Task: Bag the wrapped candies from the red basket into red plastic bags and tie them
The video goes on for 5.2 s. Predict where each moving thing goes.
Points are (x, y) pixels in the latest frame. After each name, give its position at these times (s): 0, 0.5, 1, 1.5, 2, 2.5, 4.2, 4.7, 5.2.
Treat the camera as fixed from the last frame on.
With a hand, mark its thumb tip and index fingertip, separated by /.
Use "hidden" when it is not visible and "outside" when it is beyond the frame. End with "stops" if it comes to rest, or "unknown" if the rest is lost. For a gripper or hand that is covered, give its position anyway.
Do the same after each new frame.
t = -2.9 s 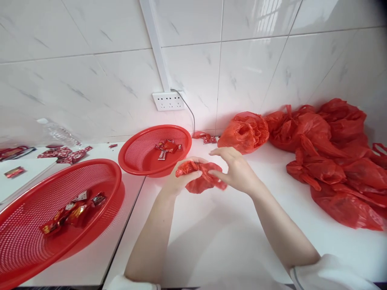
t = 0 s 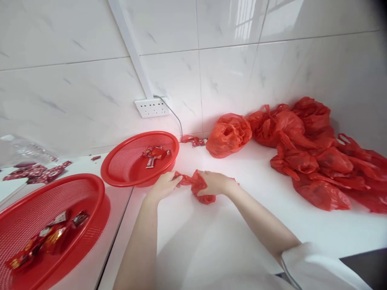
red plastic bag of candies: (203, 188) (274, 150) hidden hidden hidden hidden hidden hidden hidden
red plastic bag with loop handles: hidden hidden hidden (233, 129) (248, 103) (203, 160) (201, 191) (197, 191) (197, 197)
left hand: (184, 176)/(182, 182) (184, 179)/(184, 182) (183, 186)/(184, 187) (188, 186)/(187, 188) (189, 179)/(190, 178) (156, 162)/(159, 166) (182, 200)/(187, 184) (176, 204)/(181, 189) (178, 210)/(182, 194)

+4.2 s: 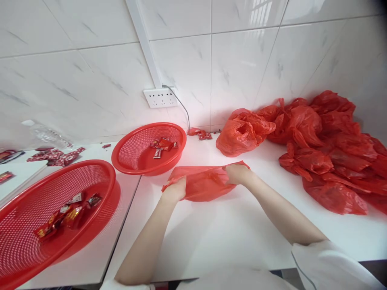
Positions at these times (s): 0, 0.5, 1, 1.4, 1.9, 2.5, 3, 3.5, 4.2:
red plastic bag with loop handles: (206, 183) (201, 183) (202, 189) (203, 190) (203, 190) (199, 189) (203, 194) stops
red plastic mesh basket: (149, 148) (149, 148) (149, 148) (149, 148) (149, 148) (150, 148) (175, 135) (181, 137) (177, 139)
dark candy packet with white lettering: hidden hidden hidden hidden hidden (157, 150) (157, 150) (196, 172) (207, 180)
left hand: (187, 190)/(193, 176) (182, 193)/(187, 180) (183, 199)/(187, 185) (194, 201)/(203, 177) (195, 193)/(197, 179) (162, 172)/(163, 168) (180, 178)/(181, 173) stops

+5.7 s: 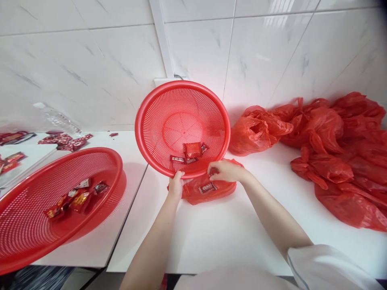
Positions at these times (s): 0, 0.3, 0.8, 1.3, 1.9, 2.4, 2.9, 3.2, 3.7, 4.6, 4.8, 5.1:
red plastic mesh basket: (183, 130) (181, 129) (209, 137) (181, 129) (181, 128) (193, 132) (184, 131) (176, 130) (204, 132) (184, 130) (182, 131) (179, 130)
small red and white candy: (177, 159) (177, 159) (195, 168) (205, 168) hidden hidden hidden (199, 177) stops
small red patterned candy: (190, 160) (190, 160) (190, 160) (190, 160) (190, 160) (203, 167) (210, 173) (209, 175) hidden hidden hidden hidden
small dark red candy: hidden hidden hidden (190, 152) (190, 152) (190, 152) (190, 152) (190, 152) (209, 149) (206, 159) (206, 162) (214, 167)
left hand: (184, 172)/(183, 166) (184, 172)/(183, 166) (201, 180)/(199, 169) (187, 172)/(186, 167) (187, 172)/(185, 164) (191, 174)/(192, 169) (186, 171)/(186, 167) (182, 170)/(182, 166) (197, 177)/(197, 166) (185, 171)/(186, 164) (182, 170)/(185, 166) (180, 169)/(182, 165)
right hand: (212, 178)/(210, 176) (216, 169)/(217, 169) (197, 173)/(190, 165) (204, 168)/(200, 163) (203, 167)/(202, 167) (201, 176)/(198, 169) (207, 168)/(210, 176) (214, 164)/(216, 169) (210, 161)/(206, 153) (205, 175)/(201, 166) (209, 168)/(200, 169) (207, 174)/(204, 171)

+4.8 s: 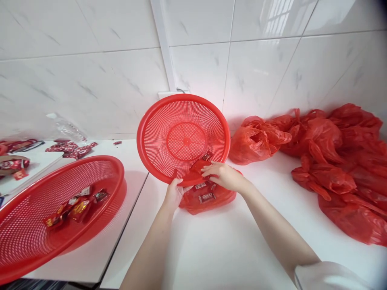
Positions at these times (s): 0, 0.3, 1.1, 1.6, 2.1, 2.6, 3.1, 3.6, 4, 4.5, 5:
red plastic mesh basket: (184, 140) (180, 140) (199, 140) (185, 140) (175, 140) (203, 145) (192, 142) (176, 138) (169, 139) (170, 140) (198, 124)
small dark red candy: (207, 171) (214, 176) (209, 182) (207, 186) (207, 186) hidden hidden hidden hidden hidden hidden
small dark red candy: (207, 156) (207, 156) (212, 165) (215, 170) (212, 177) hidden hidden hidden hidden hidden hidden
larger red and gold candy packet: (199, 166) (199, 166) (199, 166) (199, 166) (199, 166) (203, 180) (208, 164) (213, 165) (207, 185) (199, 188) (201, 194)
left hand: (183, 178)/(186, 174) (181, 178)/(183, 174) (187, 180)/(186, 175) (181, 178)/(181, 173) (179, 177)/(177, 172) (191, 182)/(191, 178) (186, 180)/(186, 174) (177, 177)/(176, 172) (173, 176)/(172, 174) (174, 176)/(174, 173) (142, 181)/(143, 176)
right hand: (209, 177)/(201, 177) (208, 183)/(204, 180) (216, 173)/(207, 166) (213, 173)/(208, 171) (208, 177)/(205, 176) (206, 198)/(199, 174) (208, 165)/(214, 170) (211, 165)/(220, 170) (209, 186)/(205, 177) (210, 179)/(207, 168) (234, 146)/(229, 146)

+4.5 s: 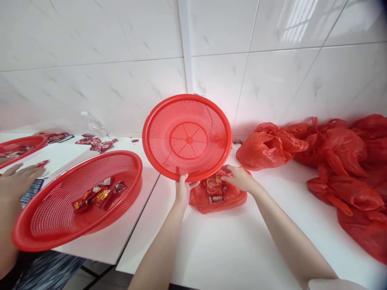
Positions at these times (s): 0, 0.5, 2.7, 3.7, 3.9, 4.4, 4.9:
red plastic bag with loop handles: (218, 194) (218, 194) (225, 191) (233, 199) (224, 188) (232, 163) (231, 172)
red plastic mesh basket: (187, 139) (216, 126) (100, 186) stops
left hand: (188, 173)/(187, 170) (160, 174)/(161, 170) (177, 187)/(176, 192) (232, 168)/(231, 167) (220, 153)/(221, 159) (229, 166)/(210, 142) (229, 165)/(228, 157)
right hand: (221, 179)/(219, 169) (248, 148)/(243, 148) (191, 192)/(187, 181) (224, 172)/(216, 152) (217, 192)/(217, 152) (238, 152)/(234, 154) (235, 155)/(235, 156)

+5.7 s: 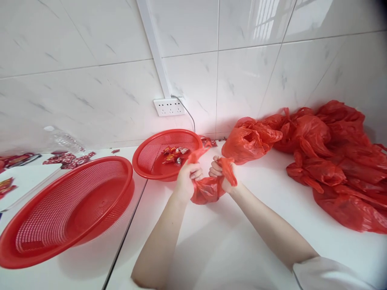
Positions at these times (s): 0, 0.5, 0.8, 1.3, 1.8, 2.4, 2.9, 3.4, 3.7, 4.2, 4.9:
red plastic bag with loop handles: (208, 187) (212, 195) (207, 196) (204, 192) (212, 194) (212, 195) (205, 194) (219, 182) (221, 184) (288, 181) outside
right hand: (219, 161)/(218, 163) (202, 186)/(202, 176) (218, 165)/(214, 160) (228, 164)/(227, 172) (215, 188)/(201, 164) (210, 175)/(206, 178) (228, 155)/(240, 166) (256, 163)/(274, 167) (246, 162)/(247, 158) unknown

